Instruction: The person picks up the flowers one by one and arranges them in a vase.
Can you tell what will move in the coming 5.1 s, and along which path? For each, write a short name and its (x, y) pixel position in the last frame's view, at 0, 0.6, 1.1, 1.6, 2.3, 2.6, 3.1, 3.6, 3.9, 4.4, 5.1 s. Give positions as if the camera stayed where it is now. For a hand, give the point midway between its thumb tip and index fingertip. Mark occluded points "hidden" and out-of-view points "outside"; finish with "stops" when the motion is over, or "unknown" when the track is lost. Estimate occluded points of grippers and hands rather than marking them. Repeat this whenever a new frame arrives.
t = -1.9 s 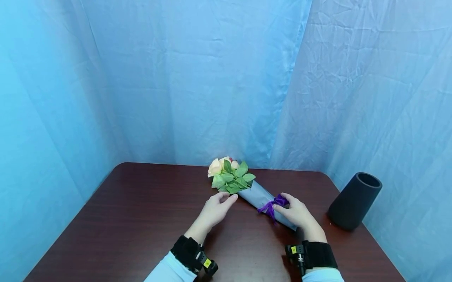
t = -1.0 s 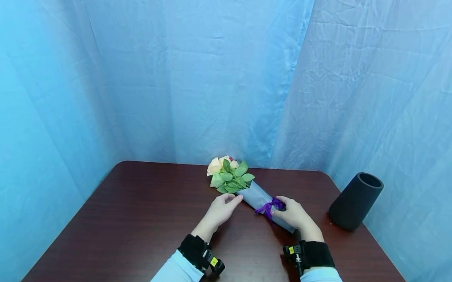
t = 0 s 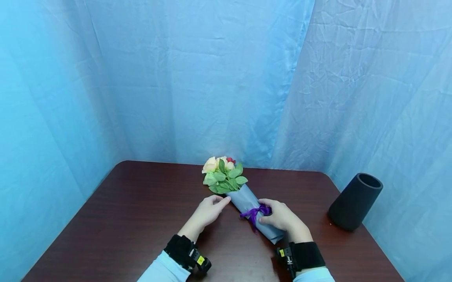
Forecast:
bouquet of roses wrapped in blue-gray paper: (239, 197) (231, 199) (225, 201) stops
purple satin ribbon: (255, 212) (243, 216) (232, 219) stops
left hand: (229, 199) (218, 201) (210, 202) (208, 207) (209, 206) (205, 202) (207, 200) (222, 214) (224, 222) (223, 227) (220, 220)
right hand: (259, 210) (249, 215) (240, 219) (234, 223) (237, 221) (244, 212) (249, 199) (242, 205) (239, 212) (238, 217) (239, 215)

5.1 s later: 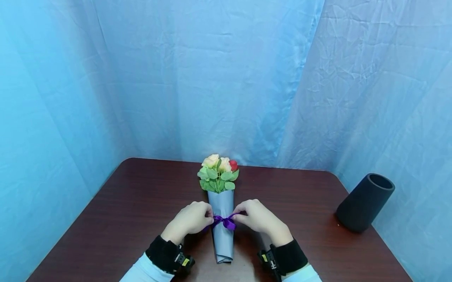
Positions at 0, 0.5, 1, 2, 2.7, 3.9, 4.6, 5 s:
left hand: (213, 220) (219, 213) (215, 212) (207, 209) (202, 206) (193, 204) (187, 202) (184, 202)
right hand: (234, 217) (233, 215) (235, 214) (243, 212) (249, 210) (259, 210) (264, 209) (268, 209)

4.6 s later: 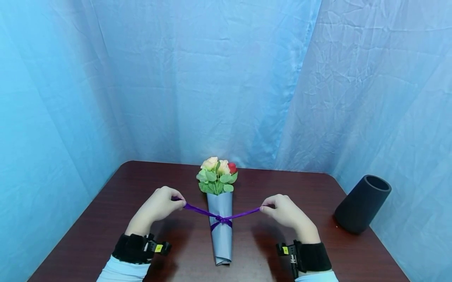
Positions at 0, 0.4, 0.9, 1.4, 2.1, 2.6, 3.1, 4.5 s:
left hand: (186, 204) (183, 204) (177, 202) (170, 202) (175, 206) (174, 206) (163, 185) (196, 198)
right hand: (262, 211) (266, 210) (272, 209) (282, 209) (279, 214) (276, 215) (289, 190) (251, 200)

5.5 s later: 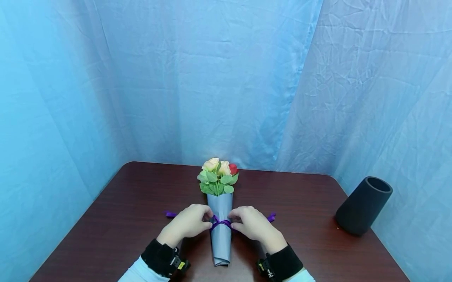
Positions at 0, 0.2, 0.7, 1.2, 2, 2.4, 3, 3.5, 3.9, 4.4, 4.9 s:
right hand: (230, 221) (229, 223) (232, 222) (229, 225) (230, 226) (235, 224) (228, 227) (229, 224) (228, 222) (233, 220) (238, 214)

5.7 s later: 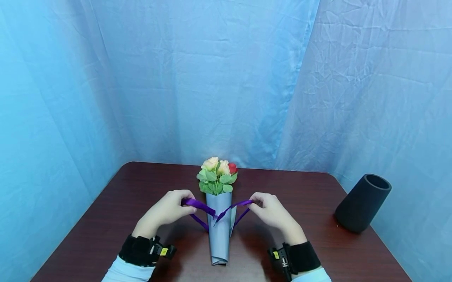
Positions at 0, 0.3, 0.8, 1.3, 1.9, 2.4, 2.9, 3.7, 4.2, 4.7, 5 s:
purple satin ribbon: (216, 215) (233, 219) (208, 229) stops
left hand: (196, 207) (191, 203) (181, 198) (169, 197) (158, 199) (150, 205) (138, 198) (149, 173) (168, 175) (185, 182) (193, 186)
right hand: (250, 205) (255, 205) (263, 204) (274, 210) (284, 217) (296, 215) (303, 212) (301, 180) (287, 179) (271, 184) (259, 190)

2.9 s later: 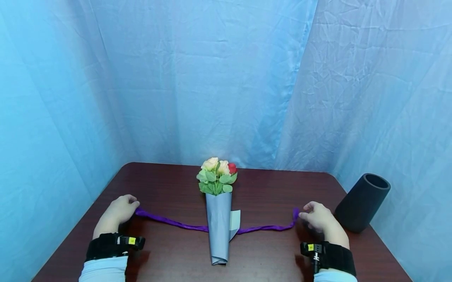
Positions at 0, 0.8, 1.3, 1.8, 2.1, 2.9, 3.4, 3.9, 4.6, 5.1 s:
left hand: (139, 199) (149, 173) (168, 175) (185, 182) (193, 186) (205, 197) (210, 205) stops
right hand: (303, 211) (300, 180) (287, 179) (270, 184) (259, 190) (237, 202) (232, 208) (229, 212) stops

